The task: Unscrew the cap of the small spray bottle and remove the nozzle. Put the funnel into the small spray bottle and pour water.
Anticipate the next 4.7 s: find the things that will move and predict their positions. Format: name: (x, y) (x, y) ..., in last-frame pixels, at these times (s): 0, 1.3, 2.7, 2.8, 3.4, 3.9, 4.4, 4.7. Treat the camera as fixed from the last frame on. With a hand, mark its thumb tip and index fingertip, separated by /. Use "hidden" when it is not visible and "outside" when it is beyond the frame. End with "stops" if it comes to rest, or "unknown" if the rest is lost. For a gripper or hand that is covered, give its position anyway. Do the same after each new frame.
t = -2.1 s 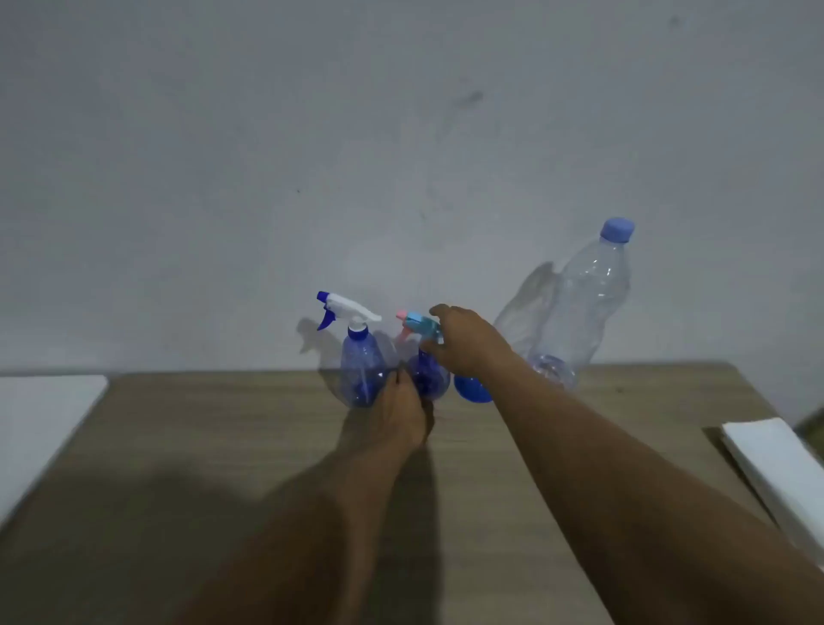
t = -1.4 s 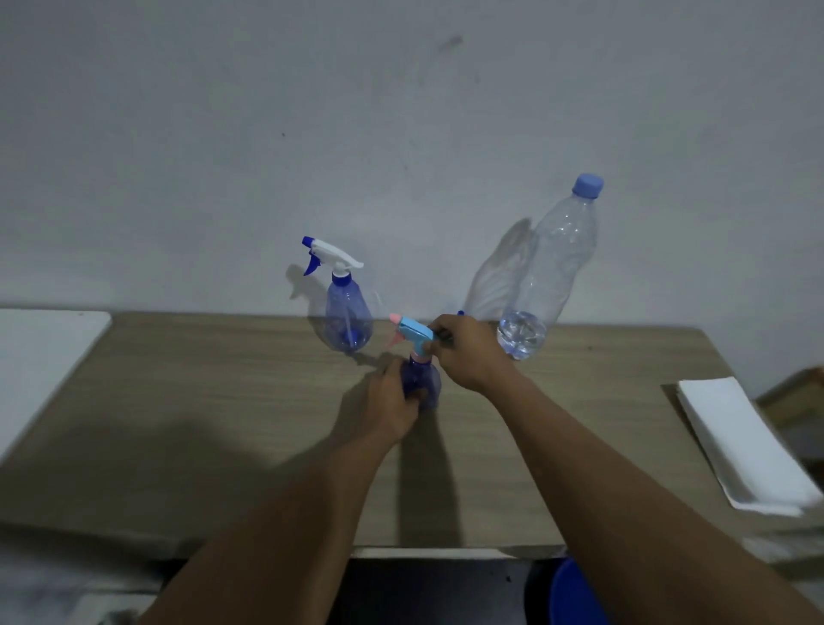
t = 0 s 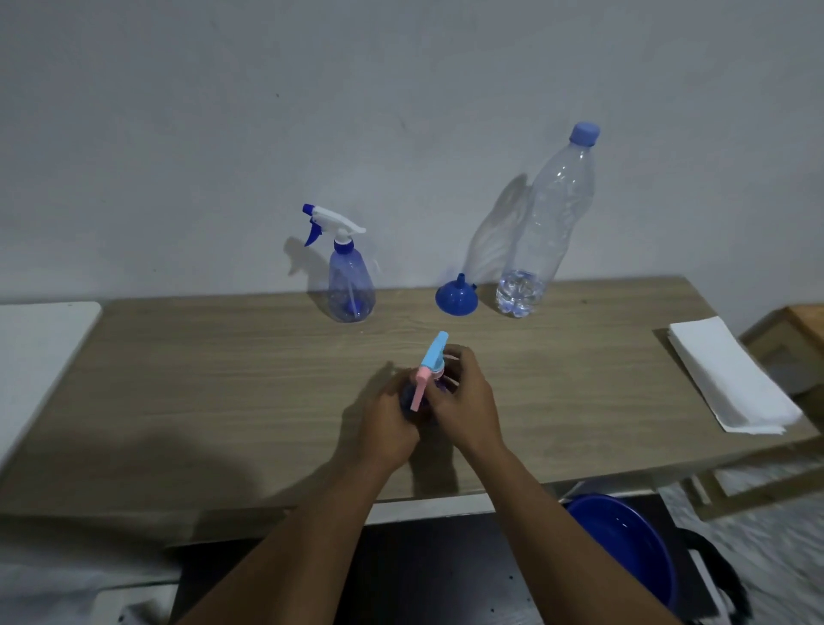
small purple spray bottle: (412, 396) (412, 395) (430, 394) stops
light blue and pink spray nozzle: (431, 361) (431, 361) (481, 246) (493, 248) (478, 402) (482, 410) stops
left hand: (421, 407)/(431, 382) (418, 409)/(426, 379) (415, 404)/(427, 391) (427, 407)/(431, 385) (441, 409)/(433, 378) (439, 407)/(427, 370) stops
right hand: (420, 375)/(432, 357) (427, 379)/(438, 352) (456, 260)/(494, 212) (471, 261)/(508, 211) (479, 419)/(491, 380) (466, 338)/(484, 314) (442, 309)/(463, 288) (446, 315)/(465, 284)

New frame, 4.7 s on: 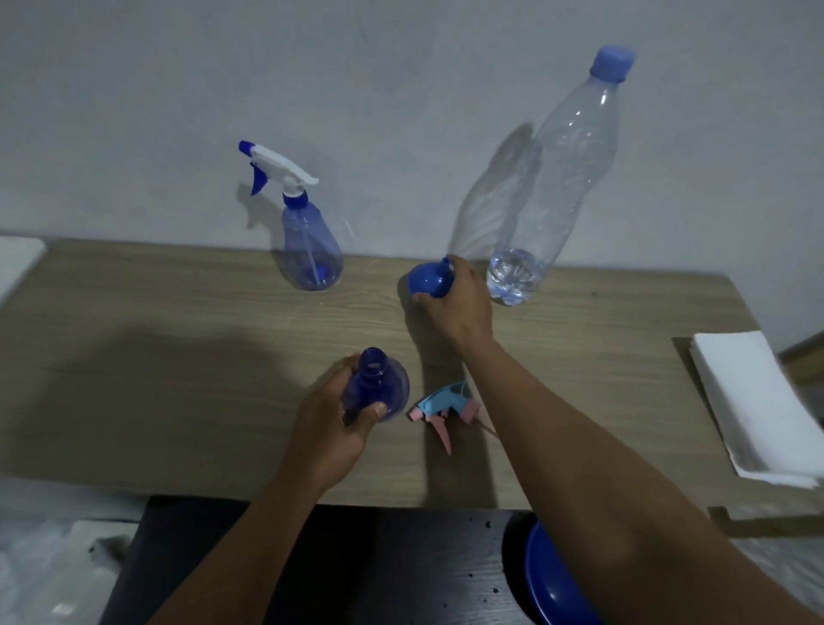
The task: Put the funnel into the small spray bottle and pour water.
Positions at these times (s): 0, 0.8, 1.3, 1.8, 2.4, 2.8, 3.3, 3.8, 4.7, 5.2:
blue plastic funnel: (431, 280) (388, 313) (361, 339) (369, 346) stops
large clear plastic bottle: (560, 183) (560, 183) (560, 183) (560, 183) (560, 183) (560, 183) (558, 198) (588, 258) (573, 320) (576, 318)
light blue bottle cap: (613, 63) (613, 63) (613, 63) (613, 63) (613, 63) (613, 63) (610, 70) (661, 115) (661, 173) (669, 167)
left hand: (382, 407)/(372, 359) (378, 410)/(372, 372) (378, 409)/(369, 390) (379, 410)/(373, 387) (382, 441)/(367, 435) (548, 311)/(515, 281) (562, 234)/(519, 192) (595, 311)/(542, 240) (588, 341)/(543, 287) (587, 337)/(543, 284)
right hand: (416, 296)/(445, 260) (368, 344)/(416, 264) (338, 379)/(390, 298) (354, 382)/(407, 301) (420, 324)/(481, 258) (566, 175)/(637, 107) (568, 154)/(611, 90) (601, 219)/(688, 108) (618, 184)/(622, 186) (638, 169)/(629, 171)

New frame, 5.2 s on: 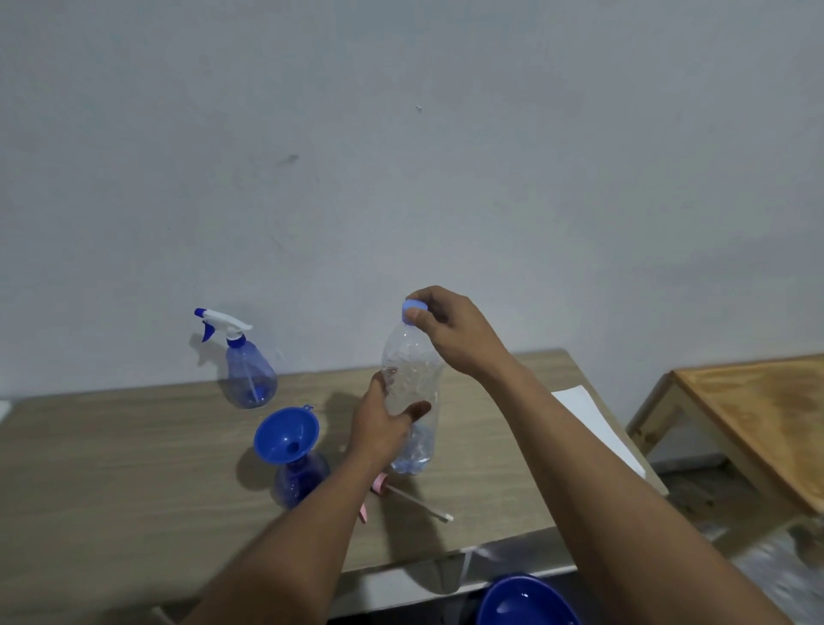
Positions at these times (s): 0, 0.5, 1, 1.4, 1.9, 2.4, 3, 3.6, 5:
large clear plastic bottle: (412, 390) (412, 385) (412, 385) (413, 387) (411, 381) (411, 380) (390, 387) (393, 365) (421, 375)
light blue bottle cap: (413, 309) (417, 305) (416, 304) (441, 297) (465, 460) (457, 467) stops
left hand: (430, 403)/(401, 373) (430, 399)/(401, 370) (428, 400)/(399, 370) (430, 399)/(401, 370) (427, 403)/(396, 368) (429, 400)/(391, 376) (320, 438)/(246, 415) (319, 451)/(284, 431) (315, 454)/(290, 424)
right hand: (407, 309)/(410, 309) (403, 307)/(414, 305) (404, 307)/(413, 305) (438, 302)/(438, 289) (465, 468)/(462, 455) (457, 428)/(469, 399) (368, 369)/(386, 308) (350, 374)/(311, 324) (368, 401)/(311, 378)

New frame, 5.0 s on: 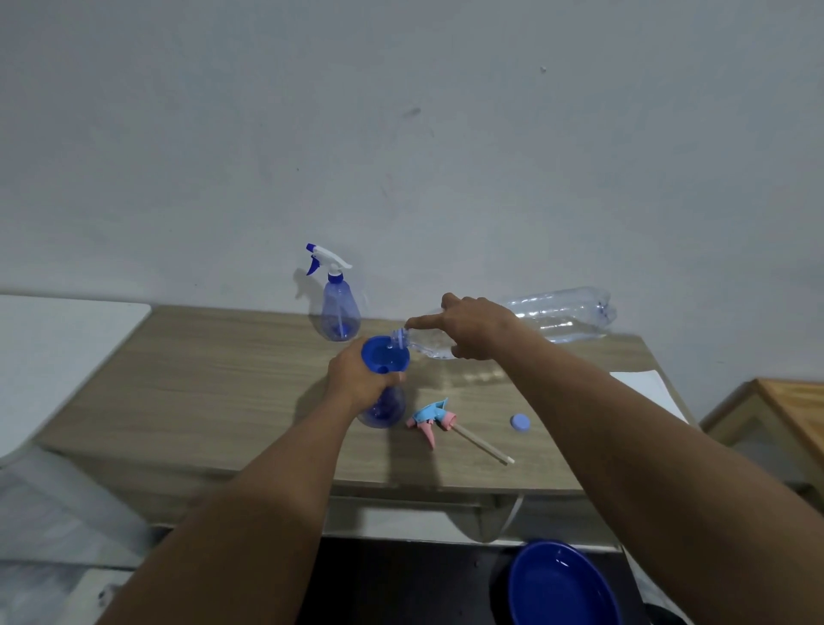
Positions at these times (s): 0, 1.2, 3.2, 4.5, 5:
small purple spray bottle: (384, 405) (384, 405) (385, 402) (372, 387) (371, 386)
blue plastic funnel: (385, 356) (385, 356) (377, 353) (391, 433) (376, 446)
large clear plastic bottle: (509, 323) (458, 308) (442, 299) stops
left hand: (407, 375)/(387, 347) (408, 375)/(389, 347) (381, 401)/(382, 387) (374, 392)/(368, 376) (374, 393)/(369, 376)
right hand: (456, 339)/(409, 311) (442, 288)/(450, 238) (362, 383)/(380, 328) (371, 447)/(399, 415) (364, 462)/(389, 425)

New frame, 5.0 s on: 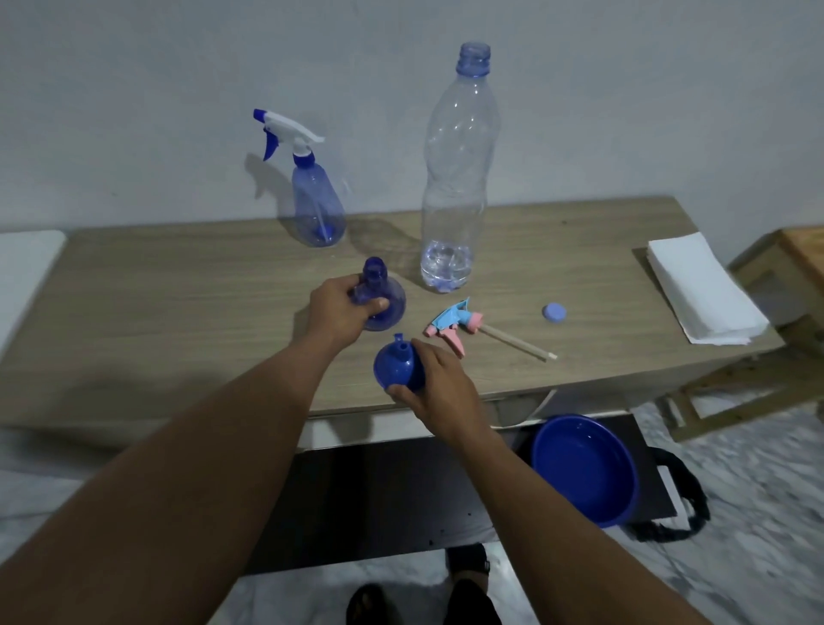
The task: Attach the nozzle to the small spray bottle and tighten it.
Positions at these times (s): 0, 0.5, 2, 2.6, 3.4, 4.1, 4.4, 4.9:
light blue and pink spray nozzle: (453, 320) (447, 323) (365, 136) (361, 234) (377, 243) stops
right hand: (389, 386)/(410, 340) (447, 330)/(442, 295) (365, 154)/(371, 123) (359, 242)/(362, 229) (359, 274)/(378, 259) (365, 267)/(381, 256) (370, 265)/(379, 257) (364, 266)/(382, 251)

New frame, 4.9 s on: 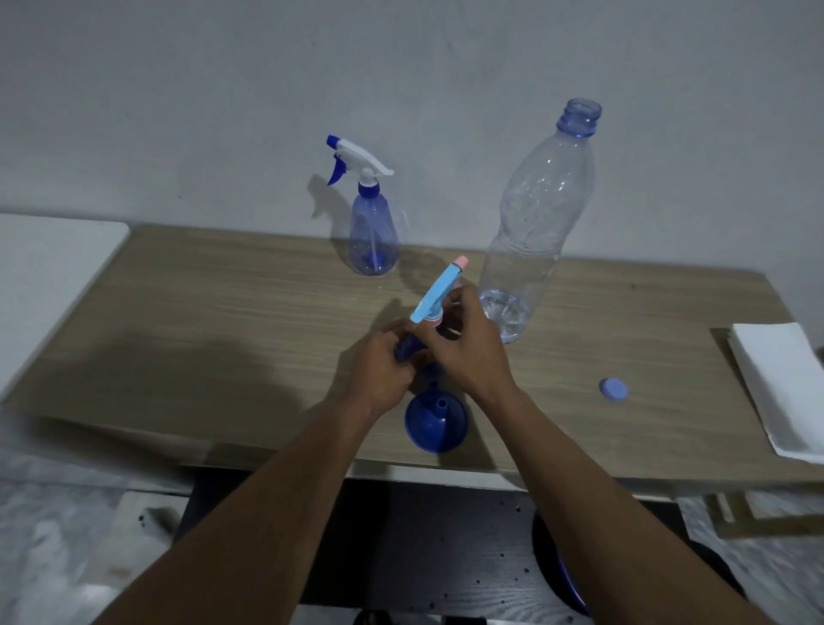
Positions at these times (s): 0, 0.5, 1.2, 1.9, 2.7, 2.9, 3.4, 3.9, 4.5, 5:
small purple spray bottle: (413, 352) (412, 350) (416, 350) (414, 347) (401, 337) (391, 398) (410, 498) (436, 521) (422, 473) (269, 289)
light blue and pink spray nozzle: (438, 292) (437, 293) (438, 292) (431, 288) (388, 224) (357, 272) (347, 379) (366, 395) (346, 351) (263, 216)
left hand: (429, 353)/(434, 332) (427, 351)/(435, 331) (433, 356)/(435, 334) (424, 355)/(425, 330) (316, 333)/(297, 313) (270, 349)/(253, 326) (262, 393)/(234, 361) (264, 414)/(233, 380) (285, 442)/(279, 388) (267, 301)/(273, 267)
right hand: (416, 315)/(436, 301) (419, 314)/(432, 311) (422, 316)/(419, 314) (415, 316)/(431, 301) (371, 248)/(375, 237) (342, 298)/(348, 304) (332, 406)/(352, 408) (346, 423)/(372, 425) (331, 353)/(349, 361) (277, 231)/(271, 221)

